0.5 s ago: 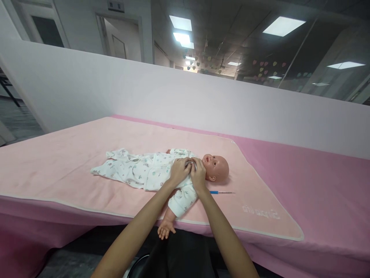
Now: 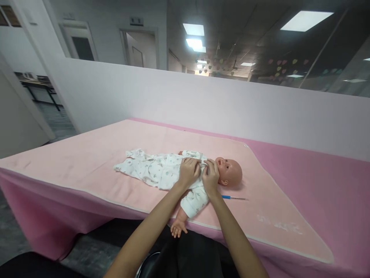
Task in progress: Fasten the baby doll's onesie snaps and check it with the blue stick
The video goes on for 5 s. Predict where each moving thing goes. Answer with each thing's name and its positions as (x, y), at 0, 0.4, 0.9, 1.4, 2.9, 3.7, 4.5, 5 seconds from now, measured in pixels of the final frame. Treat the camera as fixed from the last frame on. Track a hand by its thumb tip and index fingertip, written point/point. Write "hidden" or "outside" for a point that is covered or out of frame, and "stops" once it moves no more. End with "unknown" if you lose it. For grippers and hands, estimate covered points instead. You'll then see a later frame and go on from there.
left hand: (198, 164)/(201, 164) (192, 169)/(194, 168) (192, 166)/(193, 168) (192, 166)/(193, 167) (180, 170)/(182, 170) (180, 168)/(183, 166) (173, 168)/(177, 165) (176, 168)/(179, 166)
right hand: (208, 167)/(203, 162) (201, 170)/(197, 166) (195, 169)/(194, 168) (194, 169)/(194, 169) (197, 170)/(195, 172) (195, 170)/(193, 171) (211, 181)/(207, 183) (222, 161)/(218, 164)

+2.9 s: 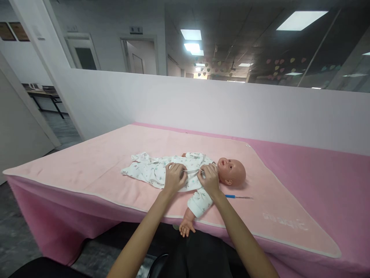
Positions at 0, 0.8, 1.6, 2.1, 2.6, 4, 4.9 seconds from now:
left hand: (185, 171)/(187, 171) (185, 169)/(187, 168) (178, 170)/(181, 166) (181, 169)/(184, 168) (181, 170)/(184, 169) (181, 170)/(184, 168) (209, 160)/(210, 159)
right hand: (201, 170)/(199, 172) (199, 171)/(198, 171) (215, 181)/(211, 183) (225, 161)/(221, 164) (221, 157)/(218, 155) (228, 158)/(220, 161) unknown

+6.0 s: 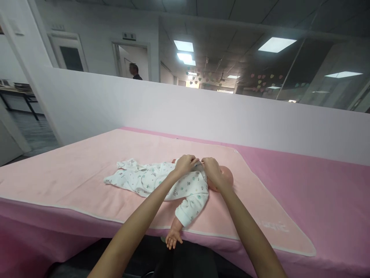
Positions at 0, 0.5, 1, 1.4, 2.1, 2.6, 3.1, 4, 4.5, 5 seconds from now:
left hand: (199, 159)/(195, 166) (185, 163)/(187, 160) (186, 166)/(184, 161) (185, 166)/(188, 161) stops
right hand: (205, 166)/(204, 170) (196, 164)/(195, 163) (206, 170)/(204, 174) (219, 163)/(216, 168) (231, 164)/(229, 164) (229, 164)/(225, 164) (226, 165)/(219, 168) (228, 166)/(222, 166) (226, 166)/(220, 169) (226, 166)/(220, 169)

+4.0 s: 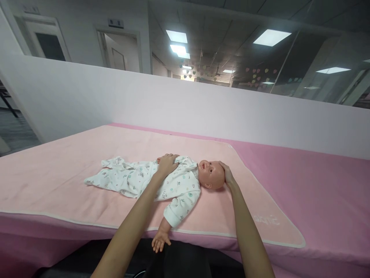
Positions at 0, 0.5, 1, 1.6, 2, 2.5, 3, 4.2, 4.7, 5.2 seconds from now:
blue-capped thermometer stick: hidden hidden hidden hidden hidden hidden (218, 185) (218, 199) stops
left hand: (177, 163)/(180, 157) (177, 163)/(180, 157) (176, 163)/(180, 157) (194, 169)/(194, 167) (182, 155)/(183, 162) (184, 156)/(186, 156) (185, 157)/(187, 157) (188, 163)/(190, 162) (189, 166)/(191, 165) (187, 169)/(192, 168)
right hand: (220, 161)/(214, 162) (219, 162)/(213, 165) (219, 161)/(212, 165) (218, 162)/(213, 164) (216, 161)/(214, 161) (193, 160)/(193, 166) (233, 187)/(230, 191) (192, 170)/(187, 168) (190, 169)/(186, 164) (191, 170)/(189, 165)

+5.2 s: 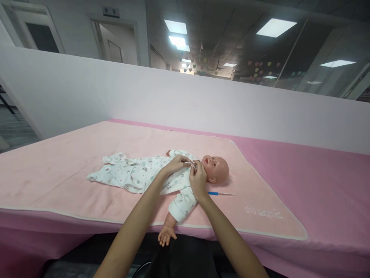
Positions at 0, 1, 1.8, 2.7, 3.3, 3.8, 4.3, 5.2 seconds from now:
left hand: (191, 165)/(195, 164) (192, 166)/(196, 160) (186, 156)/(189, 154) (181, 170)/(184, 167) (182, 170)/(183, 168) (182, 168)/(182, 169) stops
right hand: (194, 166)/(192, 160) (197, 165)/(193, 164) (192, 167)/(187, 162) (186, 168)/(184, 169) (187, 167)/(185, 169) (187, 167)/(185, 169) (187, 166)/(186, 167) (191, 166)/(187, 165)

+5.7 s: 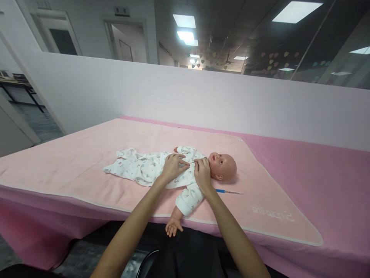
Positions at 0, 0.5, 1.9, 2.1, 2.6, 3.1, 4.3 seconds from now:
left hand: (189, 166)/(190, 165) (182, 165)/(184, 163) (175, 165)/(177, 164) (176, 164)/(176, 164) (176, 164)/(175, 165) (176, 165)/(174, 168) (166, 164)/(165, 166)
right hand: (197, 163)/(193, 162) (199, 163)/(194, 160) (180, 163)/(178, 165) (180, 163)/(178, 165) (180, 163)/(178, 165) (180, 163)/(177, 166) (182, 161)/(182, 162)

